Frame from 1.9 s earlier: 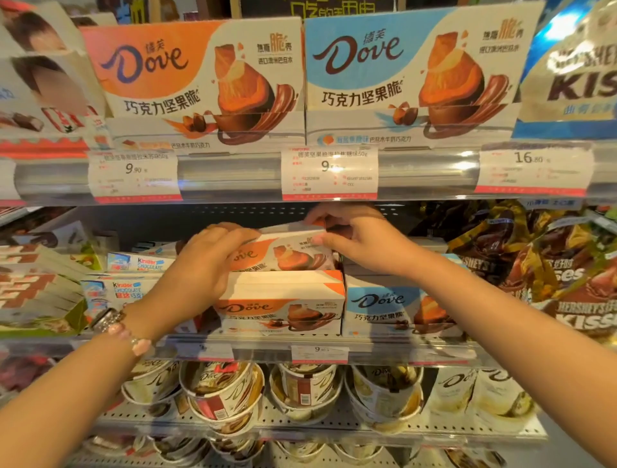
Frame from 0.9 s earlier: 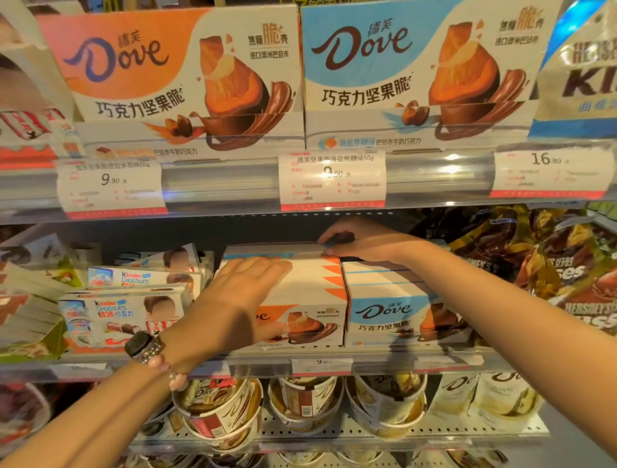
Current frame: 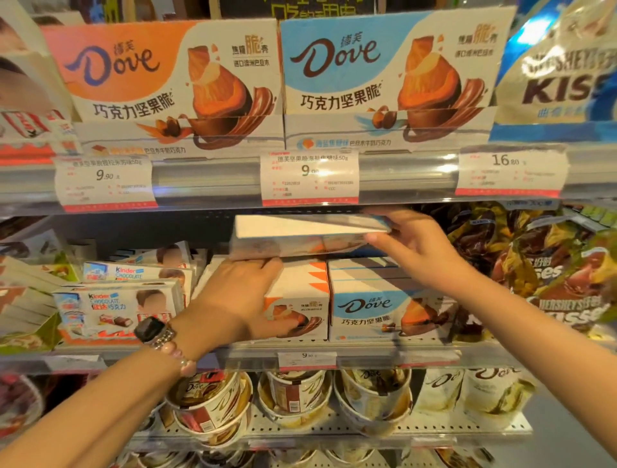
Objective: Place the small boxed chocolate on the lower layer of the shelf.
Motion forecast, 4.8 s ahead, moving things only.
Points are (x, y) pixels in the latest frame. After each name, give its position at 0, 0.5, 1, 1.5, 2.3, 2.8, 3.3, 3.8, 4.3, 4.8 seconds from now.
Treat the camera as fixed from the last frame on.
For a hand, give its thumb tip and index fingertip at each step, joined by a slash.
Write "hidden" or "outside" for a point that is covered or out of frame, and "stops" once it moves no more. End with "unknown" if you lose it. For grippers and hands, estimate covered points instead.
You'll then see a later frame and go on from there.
blue Dove chocolate box: (310, 236) (384, 232) (389, 243) (377, 256) (372, 248) stops
brown Hershey's Kisses bag: (535, 265) (535, 265) (535, 265) (535, 265) (535, 265) (535, 265) (535, 265) (535, 265) (495, 292) (497, 289)
left hand: (301, 319)/(288, 272) (352, 302)/(344, 254) (347, 307)/(346, 254) (351, 308)/(343, 248) (303, 309)/(304, 268) (301, 305)/(302, 266) (304, 304)/(305, 268) (395, 307)/(383, 243) (523, 290)/(506, 241) (524, 274)/(519, 262)
right hand: (367, 233)/(357, 210) (438, 231)/(429, 211) (446, 236)/(423, 213) (394, 263)/(394, 250) (367, 305)/(350, 252) (365, 305)/(348, 254) (363, 307)/(350, 256) (424, 298)/(413, 256) (605, 291)/outside (589, 282)/(595, 281)

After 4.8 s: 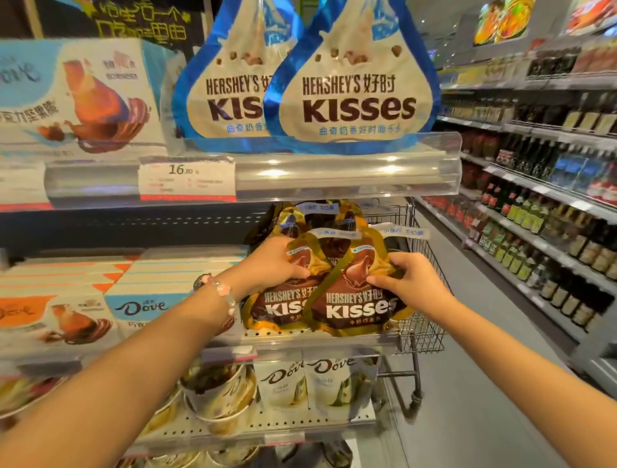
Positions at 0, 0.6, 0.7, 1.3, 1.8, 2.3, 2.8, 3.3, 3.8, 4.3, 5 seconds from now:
blue Hershey's Kisses bag: (236, 85) (236, 85) (236, 85) (236, 85) (245, 75) (249, 75) (247, 73) (223, 46) stops
blue Hershey's Kisses bag: (355, 82) (355, 82) (355, 82) (355, 82) (358, 79) (357, 77) (353, 80) (369, 42) stops
left hand: (312, 273)/(313, 262) (310, 248)/(306, 252) (310, 252)/(307, 256) (280, 259)/(293, 242) (260, 48)/outside (271, 10)/(272, 31) outside (116, 41)/(100, 20) (2, 69)/(56, 72) outside/(32, 78) outside
right hand: (367, 279)/(371, 278) (357, 281)/(360, 279) (358, 282)/(362, 281) (359, 246)/(354, 232) (361, 44)/outside (355, 45)/(364, 52) (356, 38)/outside (199, 80)/(200, 27) (57, 73)/(116, 70) (37, 71)/(92, 87) outside

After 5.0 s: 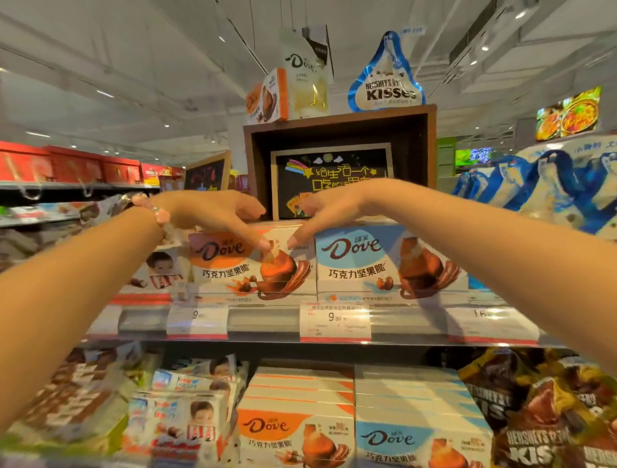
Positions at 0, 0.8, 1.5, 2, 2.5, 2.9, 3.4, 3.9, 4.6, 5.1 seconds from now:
Kinder chocolate box: hidden hidden hidden (140, 239) (132, 239) (125, 239) (123, 235) (129, 235) (124, 234) (134, 233)
left hand: (273, 245)/(267, 219) (264, 248)/(268, 240) (246, 247)/(260, 234) (214, 244)/(234, 238) (107, 268)/(102, 241) (112, 273)/(105, 249) (107, 261)/(118, 242) (114, 231)/(117, 241) (98, 246)/(129, 228) (102, 261)/(127, 233)
right hand: (286, 238)/(298, 211) (279, 241)/(292, 244) (262, 250)/(281, 244) (262, 257)/(281, 243) (156, 225)/(158, 222) (149, 232)/(161, 235) (154, 221)/(172, 228) (157, 225)/(170, 232) (165, 220)/(166, 216) (184, 220)/(184, 219)

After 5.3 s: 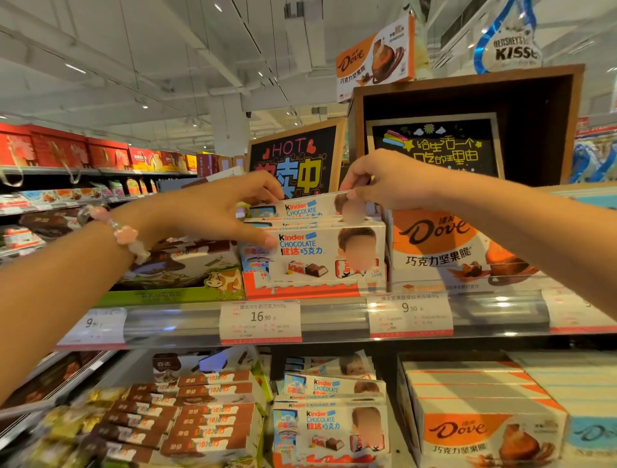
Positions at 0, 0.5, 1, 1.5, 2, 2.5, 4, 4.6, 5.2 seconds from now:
row of cow-print chocolate boxes: (202, 261) (202, 261) (202, 261) (202, 261) (202, 261) (202, 261) (202, 237) (204, 231) (198, 253)
row of cow-print chocolate boxes: (149, 268) (149, 268) (149, 268) (149, 268) hidden hidden (114, 239) (107, 239) (108, 250)
left hand: (277, 239)/(289, 203) (267, 205)/(272, 200) (278, 202)/(275, 217) (293, 247)/(286, 242) (293, 258)/(299, 233) (299, 259)/(292, 235) (120, 243)/(159, 184) (112, 260)/(136, 209) (121, 264)/(85, 166)
right hand: (344, 190)/(337, 192) (353, 189)/(342, 190) (348, 197)/(359, 206) (329, 199)/(350, 223) (353, 260)/(331, 208) (342, 256)/(322, 230) (184, 226)/(193, 201) (192, 241)/(179, 210) (154, 274)/(158, 196)

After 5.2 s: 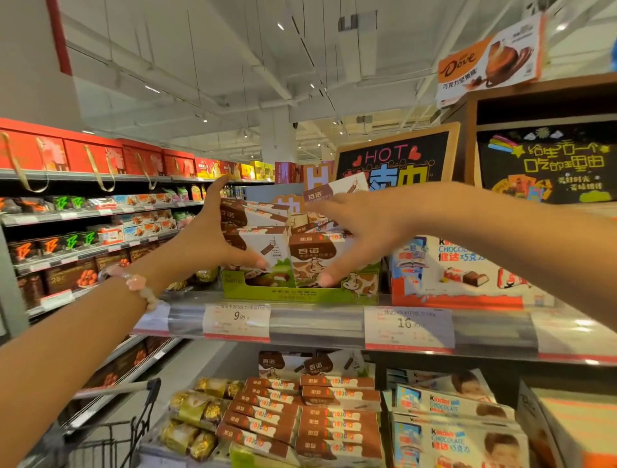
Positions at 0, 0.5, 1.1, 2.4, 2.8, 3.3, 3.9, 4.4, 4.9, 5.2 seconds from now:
row of cow-print chocolate boxes: (333, 256) (335, 255) (335, 255) (338, 246) (331, 238) (333, 241) (335, 245) stops
left hand: (265, 262)/(232, 172) (264, 265)/(219, 178) (271, 270)/(271, 183) (326, 284)/(346, 195) (320, 238)/(324, 192) (322, 240)/(327, 184) (322, 249)/(330, 198) (320, 245)/(325, 216) (317, 256)/(319, 190) (320, 254)/(330, 203)
right hand: (316, 274)/(299, 200) (246, 214)/(239, 193) (271, 204)/(264, 187) (351, 235)/(317, 200) (361, 215)/(341, 177) (374, 225)/(362, 224) (351, 205)/(337, 189) (349, 209)/(345, 217) (353, 201)/(344, 185) (351, 193)/(343, 194)

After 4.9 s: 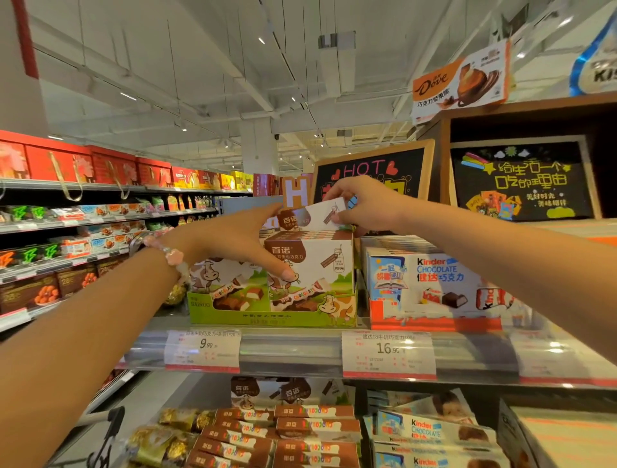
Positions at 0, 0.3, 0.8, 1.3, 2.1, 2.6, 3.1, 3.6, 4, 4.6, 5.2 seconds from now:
row of cow-print chocolate boxes: (310, 265) (310, 268) (311, 271) (309, 272) (311, 271) (307, 285) stops
row of brown-topped chocolate boxes: (316, 439) (316, 439) (316, 439) (316, 439) (316, 439) (316, 439) (309, 449) (311, 440) (314, 443) (322, 442) (314, 444)
row of brown-topped chocolate boxes: (234, 439) (234, 439) (234, 439) (234, 439) (234, 439) (234, 439) (243, 452) (246, 439) (251, 450) (252, 444) (248, 442)
left hand: (292, 276)/(295, 205) (294, 275)/(306, 219) (294, 275)/(306, 231) (255, 274)/(268, 230) (254, 281)/(258, 237) (238, 300)/(240, 252) outside/(254, 433) outside/(267, 407) outside/(278, 411) outside/(276, 415) outside/(272, 390)
right hand: (330, 217)/(321, 201) (328, 209)/(319, 209) (332, 221)/(330, 232) (335, 262)/(333, 230) (325, 267)/(312, 230) (322, 304)/(300, 264) outside/(306, 437) outside/(315, 438) outside/(317, 419) outside/(337, 449) outside/(308, 385)

